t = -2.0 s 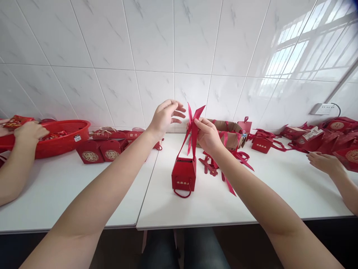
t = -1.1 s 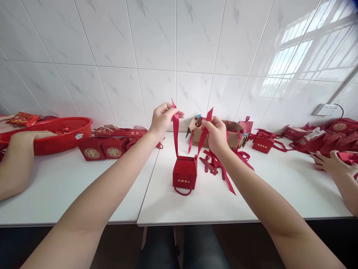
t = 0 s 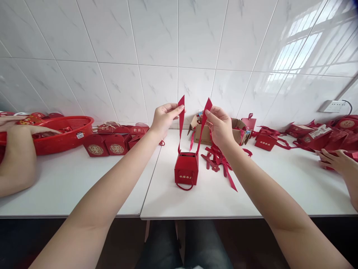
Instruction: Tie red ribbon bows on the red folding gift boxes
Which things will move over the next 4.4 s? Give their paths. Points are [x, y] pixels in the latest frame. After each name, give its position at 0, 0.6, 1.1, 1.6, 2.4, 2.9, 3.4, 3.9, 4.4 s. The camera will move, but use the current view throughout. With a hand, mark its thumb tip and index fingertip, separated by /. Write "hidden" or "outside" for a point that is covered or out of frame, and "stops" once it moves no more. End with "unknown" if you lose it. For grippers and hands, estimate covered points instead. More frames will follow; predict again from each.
red satin ribbon: [191, 130] [192, 127] [193, 120] [195, 124] [196, 129] [194, 130] [194, 138] [191, 160] [191, 161]
left hand: [185, 107]/[183, 109] [188, 106]/[186, 107] [195, 111]/[190, 105] [194, 112]/[188, 115] [203, 120]/[192, 125] [201, 115]/[201, 117] [191, 119]/[189, 121] [179, 133]/[178, 134] [177, 137]/[176, 138]
right hand: [207, 111]/[208, 109] [206, 105]/[207, 108] [196, 97]/[194, 113] [192, 107]/[191, 114] [198, 113]/[200, 120] [200, 120]/[195, 125] [208, 156]/[203, 158] [220, 213]/[206, 209] [234, 212]/[224, 206]

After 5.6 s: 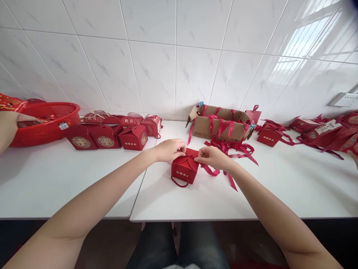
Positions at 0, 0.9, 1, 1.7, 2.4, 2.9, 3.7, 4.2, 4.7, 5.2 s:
red satin ribbon: [191, 158] [194, 152] [195, 151] [193, 155] [195, 156] [193, 156] stops
left hand: [184, 154]/[182, 156] [191, 155]/[187, 154] [193, 152]/[192, 148] [191, 145]/[191, 147] [187, 157]/[177, 160] [181, 159]/[178, 155] [196, 153]/[190, 152] [189, 156]/[187, 156] [191, 152]/[188, 156] [191, 157]/[189, 154]
right hand: [195, 160]/[202, 162] [200, 149]/[193, 148] [200, 149]/[194, 147] [192, 153]/[188, 154] [194, 152]/[194, 157] [195, 157]/[193, 159] [191, 154]/[193, 162] [191, 154]/[199, 151] [190, 156]/[196, 155] [190, 156]/[197, 156]

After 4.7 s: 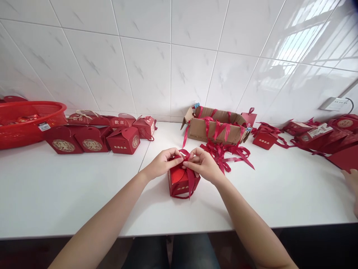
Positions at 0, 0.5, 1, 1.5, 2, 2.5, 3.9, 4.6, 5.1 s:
left hand: [185, 158]/[181, 162] [184, 164]/[183, 160] [185, 164]/[185, 161] [183, 161]/[180, 164] [185, 164]/[181, 166] [186, 163]/[183, 165] [185, 160]/[182, 159] [186, 161]/[186, 156] [188, 162]/[185, 158]
right hand: [183, 162]/[191, 161] [184, 162]/[191, 162] [185, 169]/[188, 166] [185, 165]/[187, 161] [197, 165]/[192, 165] [187, 165]/[184, 164] [189, 166]/[187, 167] [186, 168]/[187, 158] [189, 167]/[184, 169]

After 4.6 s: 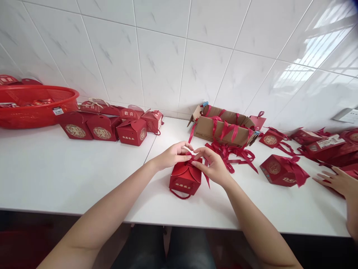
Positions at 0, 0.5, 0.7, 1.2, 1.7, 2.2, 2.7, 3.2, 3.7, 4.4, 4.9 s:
small red gift box with rope handles: [186, 178] [184, 179] [185, 181] [184, 182] [184, 182] [184, 183] [184, 183] [184, 183] [185, 184] [181, 188] [183, 185]
red satin ribbon: [195, 160] [191, 162] [192, 163] [192, 165] [192, 166] [192, 166] [191, 165] [193, 165] [193, 165] [188, 177] [188, 177]
left hand: [193, 156]/[193, 152] [195, 158]/[192, 154] [193, 158]/[193, 153] [195, 159]/[193, 154] [194, 158]/[193, 154] [195, 160]/[194, 154] [193, 158]/[193, 153] [195, 158]/[193, 152] [195, 159]/[194, 152] [190, 167]/[199, 156] [183, 173]/[184, 168]
right hand: [193, 163]/[194, 154] [195, 163]/[191, 164] [196, 162]/[191, 165] [195, 163]/[193, 168] [193, 166]/[189, 163] [196, 164]/[191, 167] [197, 159]/[197, 169] [195, 161]/[192, 160] [198, 159]/[195, 158] [199, 179]/[197, 164] [211, 180]/[209, 186]

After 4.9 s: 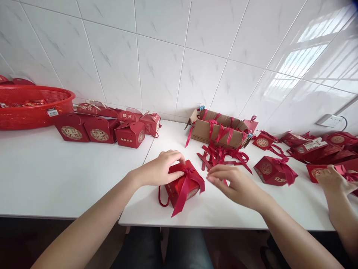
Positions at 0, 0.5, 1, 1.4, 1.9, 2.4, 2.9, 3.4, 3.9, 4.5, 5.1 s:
small red gift box with rope handles: [182, 185] [185, 180] [185, 179] [185, 179] [185, 182] stops
red satin ribbon: [187, 177] [190, 168] [187, 169] [186, 170] [189, 171] [190, 174] [189, 176] [189, 174] stops
left hand: [182, 173]/[184, 169] [186, 162]/[190, 163] [183, 161]/[187, 162] [181, 160]/[188, 160] [182, 164]/[188, 165] [182, 170]/[184, 169] [183, 173]/[182, 170] [185, 166]/[181, 173] [188, 173]/[183, 170] [189, 175]/[182, 175] [188, 169]/[181, 173]
right hand: [209, 179]/[207, 186] [196, 167]/[191, 163] [199, 170]/[185, 169] [197, 172]/[185, 174] [198, 170]/[194, 160] [197, 175]/[198, 174] [197, 180]/[204, 175] [195, 176]/[207, 174] [192, 169]/[199, 168] [195, 177]/[200, 174] [191, 168]/[203, 173]

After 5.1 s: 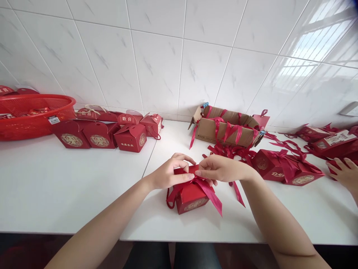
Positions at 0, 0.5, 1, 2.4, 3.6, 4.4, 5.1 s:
red satin ribbon: [194, 181] [193, 181] [190, 183] [189, 179] [187, 180] [186, 179] [188, 176]
left hand: [193, 177]/[185, 182] [191, 178]/[180, 180] [186, 175]/[179, 179] [188, 171]/[178, 175] [190, 166]/[175, 171] [185, 169]/[174, 172] [183, 157]/[177, 166]
right hand: [196, 176]/[210, 182] [195, 175]/[211, 177] [194, 181]/[213, 178] [190, 177]/[208, 178] [189, 177]/[209, 173] [190, 179]/[212, 179] [192, 163]/[208, 167]

